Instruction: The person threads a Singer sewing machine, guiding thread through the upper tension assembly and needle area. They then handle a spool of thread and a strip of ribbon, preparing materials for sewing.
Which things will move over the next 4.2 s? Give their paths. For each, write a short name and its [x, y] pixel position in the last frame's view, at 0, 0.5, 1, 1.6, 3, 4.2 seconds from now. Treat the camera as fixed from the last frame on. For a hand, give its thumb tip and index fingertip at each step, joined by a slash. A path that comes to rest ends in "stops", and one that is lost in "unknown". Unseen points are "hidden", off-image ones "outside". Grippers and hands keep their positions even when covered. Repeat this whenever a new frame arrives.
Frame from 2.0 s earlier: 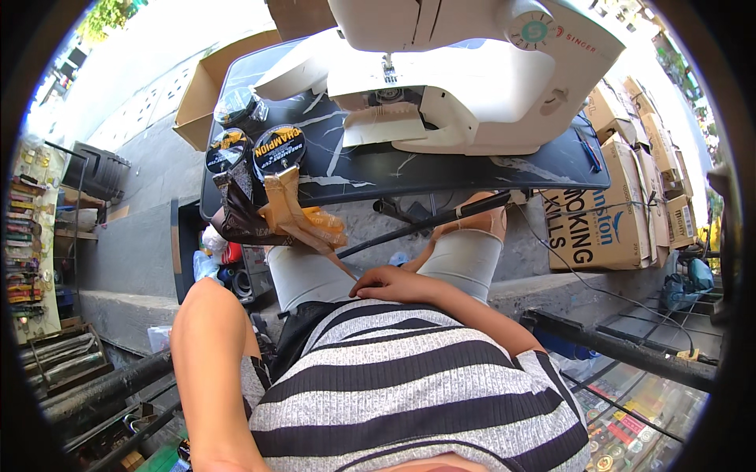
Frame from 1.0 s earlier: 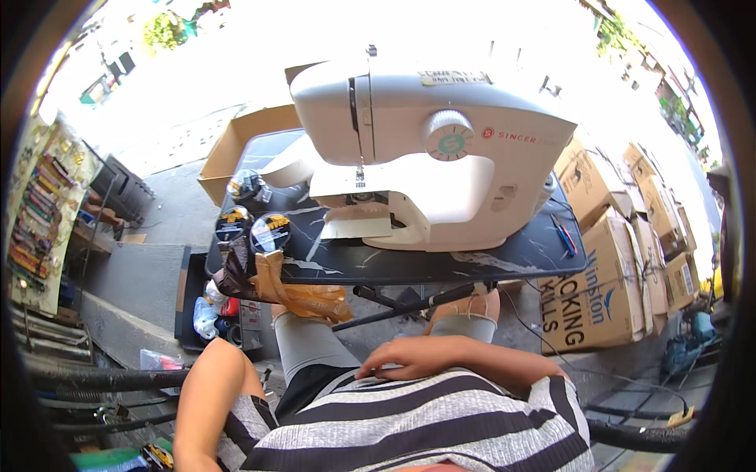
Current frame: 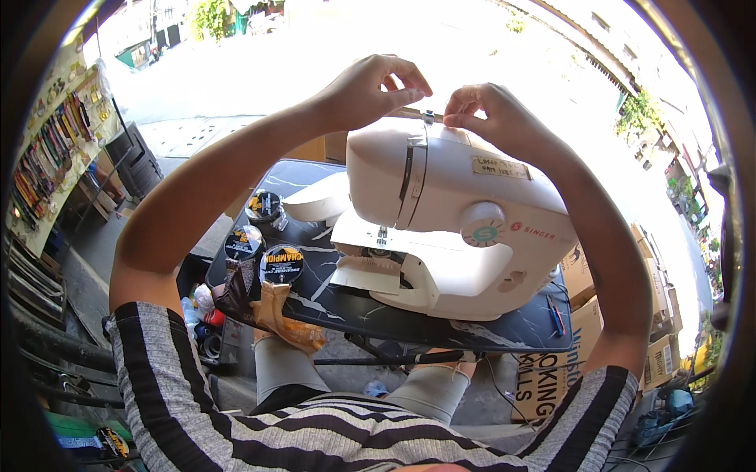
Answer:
strand of white sewing thread: [437, 107] [435, 107] [429, 108] [421, 108] [424, 106] [410, 118]
left hand: [421, 96]/[423, 98] [436, 108]/[416, 116] [409, 45]/[418, 63] [393, 51]/[384, 68] [418, 106]/[393, 111] [404, 136]/[377, 134]
right hand: [446, 120]/[449, 121] [440, 106]/[440, 107] [447, 98]/[439, 103] [510, 112]/[496, 112] [437, 107]/[438, 105] [437, 116]/[428, 111]

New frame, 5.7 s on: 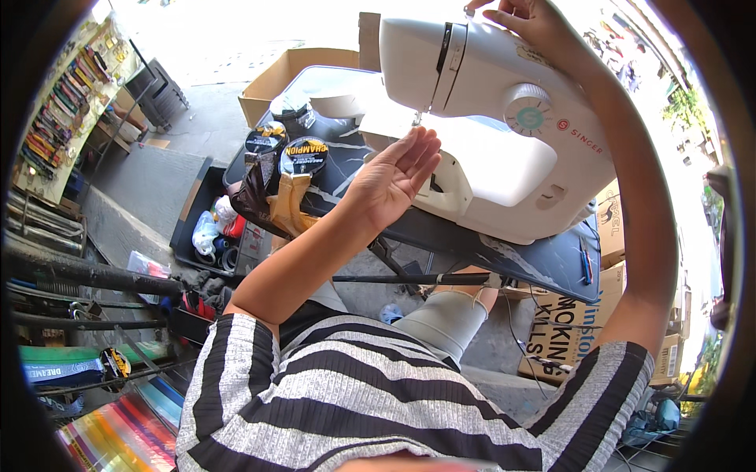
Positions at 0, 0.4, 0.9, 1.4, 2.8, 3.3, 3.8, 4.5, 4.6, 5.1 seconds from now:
strand of white sewing thread: [430, 116] [399, 160] [422, 129] [438, 119] [463, 25] [456, 15] [444, 55] [400, 47] [398, 44] [404, 52]
left hand: [407, 130]/[420, 130] [382, 204]/[383, 199] [424, 143]/[423, 120] [438, 122]/[444, 129] [460, 25]/[440, 35] [436, 18]/[413, 20] [429, 56]/[394, 67] [390, 49]/[354, 65] [387, 47]/[353, 63] [389, 53]/[355, 70]
right hand: [489, 18]/[479, 14] [488, 18]/[478, 16] [487, 18]/[476, 11] [490, 19]/[476, 11] [488, 17]/[480, 16] [488, 19]/[484, 18] [494, 14]/[487, 11] [595, 186]/[586, 174] [583, 181]/[574, 172] [643, 163]/[633, 155]

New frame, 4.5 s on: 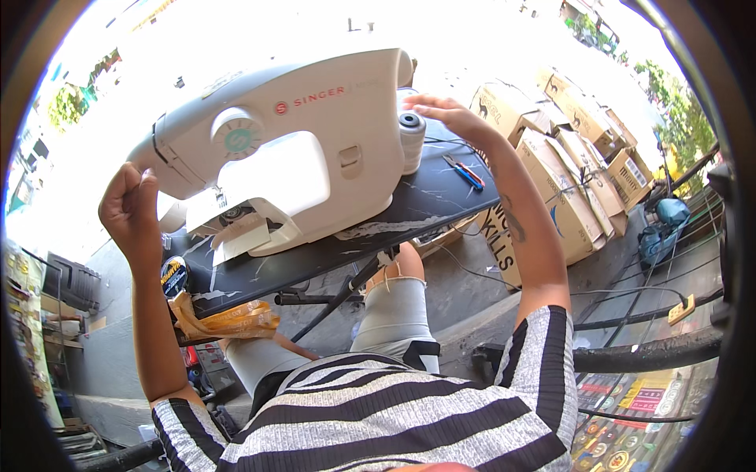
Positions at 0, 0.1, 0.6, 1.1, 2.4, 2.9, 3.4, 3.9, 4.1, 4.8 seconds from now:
strand of white sewing thread: [154, 163] [152, 161] [155, 166] [175, 180] [234, 239] [245, 240] [246, 234] [191, 80] stops
left hand: [149, 170]/[136, 205] [148, 170]/[134, 204] [152, 173]/[139, 207] [176, 195]/[161, 228] [244, 273]/[248, 299] [257, 284]/[268, 288] [148, 230]/[139, 213] [187, 87]/[187, 87] [186, 86]/[185, 90] [186, 87]/[183, 92]
right hand: [417, 106]/[405, 101] [402, 112]/[392, 110] [436, 47]/[427, 49] outside [459, 45]/[457, 49] [261, 58]/[248, 45] [192, 74]/[208, 63] [193, 71]/[193, 66] [194, 74]/[200, 66] [199, 70]/[203, 66]

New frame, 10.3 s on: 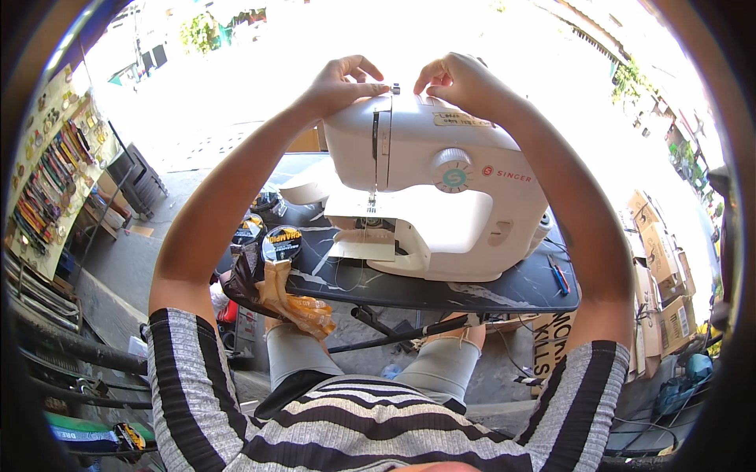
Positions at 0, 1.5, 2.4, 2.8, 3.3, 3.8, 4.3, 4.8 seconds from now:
strand of white sewing thread: [399, 90] [404, 94] [365, 227] [365, 227] [380, 223] [368, 204] [377, 195] [378, 192]
left hand: [388, 93]/[381, 82] [368, 88]/[396, 93] [352, 85]/[380, 54] [363, 227]/[341, 191] [379, 228]/[391, 236] [358, 214]/[351, 206] [379, 197]/[370, 191] [366, 191]/[359, 188]
right hand: [428, 95]/[415, 92] [505, 91]/[483, 90] [523, 85]/[515, 76] [413, 282]/[402, 277] [385, 214]/[383, 197] [386, 201]/[372, 201] [374, 202]/[366, 206] [392, 198]/[393, 199]

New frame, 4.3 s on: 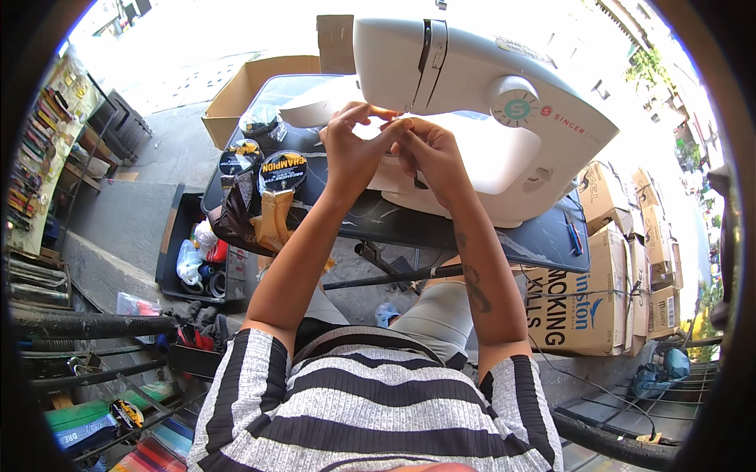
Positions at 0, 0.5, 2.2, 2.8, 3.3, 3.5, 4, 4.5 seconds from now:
blue and red thread snips: [573, 234] [573, 234] [573, 234] [573, 234] [573, 234] [573, 235] [580, 271] [372, 298]
strand of white sewing thread: [399, 119] [400, 116] [391, 145] [373, 198] [368, 206] [368, 207] [365, 219] [383, 211]
left hand: [403, 122]/[392, 115] [386, 114]/[377, 110] [394, 131]/[372, 109] [357, 261]/[370, 251] [341, 280]/[352, 277] [338, 281]/[347, 284] [335, 299]/[334, 296] [356, 314]/[349, 313]
right hand: [397, 127]/[385, 131] [416, 125]/[415, 126] [391, 175]/[395, 170] [437, 308]/[434, 288] [574, 245]/[582, 239] [579, 248]/[582, 239] [577, 278]/[582, 265] [394, 293]/[371, 317]

